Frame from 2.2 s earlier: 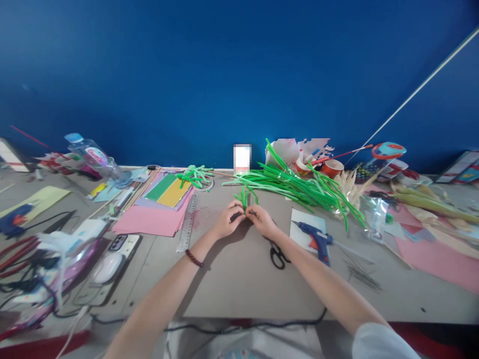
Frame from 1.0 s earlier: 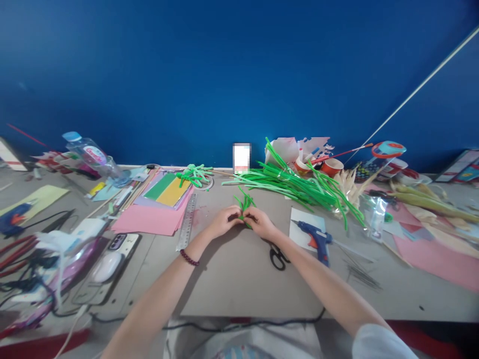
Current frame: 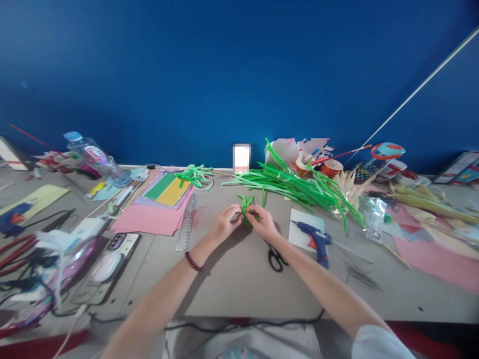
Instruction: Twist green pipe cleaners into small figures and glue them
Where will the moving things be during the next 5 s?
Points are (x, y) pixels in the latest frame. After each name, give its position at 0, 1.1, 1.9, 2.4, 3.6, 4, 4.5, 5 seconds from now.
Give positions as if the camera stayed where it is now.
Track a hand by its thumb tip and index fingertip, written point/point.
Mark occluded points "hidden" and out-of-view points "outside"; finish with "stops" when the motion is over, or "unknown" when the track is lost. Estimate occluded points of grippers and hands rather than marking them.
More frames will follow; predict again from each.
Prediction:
green pipe cleaner figure: (244, 207) (232, 211) (230, 220) (234, 221) stops
left hand: (241, 216)/(242, 215) (230, 202)/(232, 203) (241, 212)/(243, 215) (245, 217)/(244, 223) (241, 212)/(241, 218) stops
right hand: (249, 214)/(246, 214) (241, 214)/(239, 207) (246, 208)/(242, 207) (245, 210)/(240, 210) (244, 209)/(242, 203) stops

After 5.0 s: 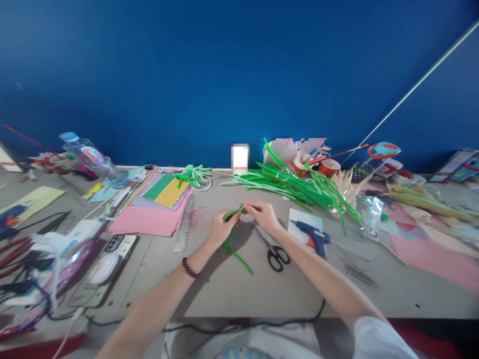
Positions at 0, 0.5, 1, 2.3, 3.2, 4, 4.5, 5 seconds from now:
green pipe cleaner figure: (233, 218) (232, 219) (235, 217) (238, 229) (238, 226) (237, 228) (236, 229) (231, 230)

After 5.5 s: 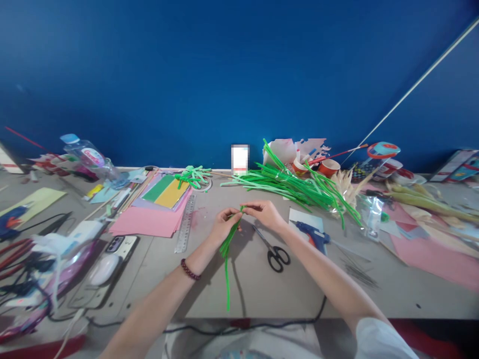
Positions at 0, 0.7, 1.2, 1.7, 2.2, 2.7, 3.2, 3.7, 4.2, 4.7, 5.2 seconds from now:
green pipe cleaner figure: (232, 231) (237, 230) (237, 229) (241, 233) (238, 223) (236, 213) (235, 198) (225, 198) stops
left hand: (244, 214)/(239, 216) (246, 217)/(239, 220) (244, 214)/(243, 219) (247, 216)/(249, 221) (242, 213)/(244, 214) (231, 212)/(239, 208) (234, 213)/(239, 205) (232, 205)/(234, 207) (238, 212)/(238, 209) stops

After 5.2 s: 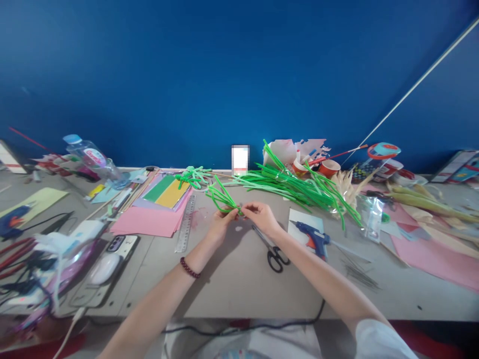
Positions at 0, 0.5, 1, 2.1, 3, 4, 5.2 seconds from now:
green pipe cleaner figure: (226, 200) (226, 201) (227, 202) (230, 203) (237, 203) (234, 217) (241, 222)
left hand: (238, 211)/(236, 211) (238, 212)/(236, 213) (239, 212)/(237, 215) (233, 208)/(233, 212) (235, 214)/(240, 200) (238, 212)/(240, 215) (243, 215)/(247, 223)
right hand: (241, 210)/(242, 211) (242, 212)/(243, 213) (243, 212)/(243, 214) (240, 215)/(238, 206) (238, 219)/(236, 212) (249, 208)/(243, 199) (246, 211)/(240, 209)

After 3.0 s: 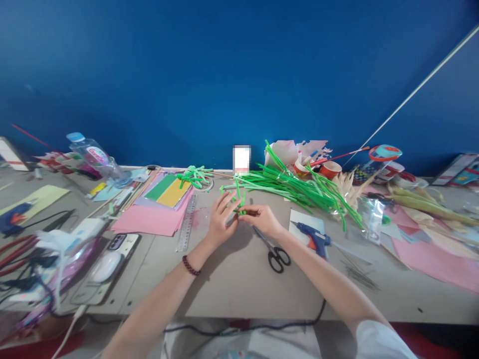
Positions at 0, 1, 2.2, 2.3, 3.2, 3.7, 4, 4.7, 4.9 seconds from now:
green pipe cleaner figure: (239, 202) (236, 217) (243, 222) (242, 222) (244, 222) (244, 220) (243, 219) (237, 211) (236, 212)
left hand: (236, 214)/(241, 200) (240, 212)/(242, 215) (245, 215)/(248, 223) (244, 215)/(248, 222) (245, 216)/(249, 222) (247, 217)/(247, 222) (244, 215)/(247, 220) (236, 217)/(243, 209) (236, 217)/(244, 212)
right hand: (240, 219)/(237, 212) (250, 208)/(244, 199) (248, 211)/(242, 209) (246, 211)/(241, 208) (248, 212)/(241, 207) (247, 211)/(241, 211) (246, 210)/(241, 208) (244, 214)/(245, 215) (244, 217)/(243, 218)

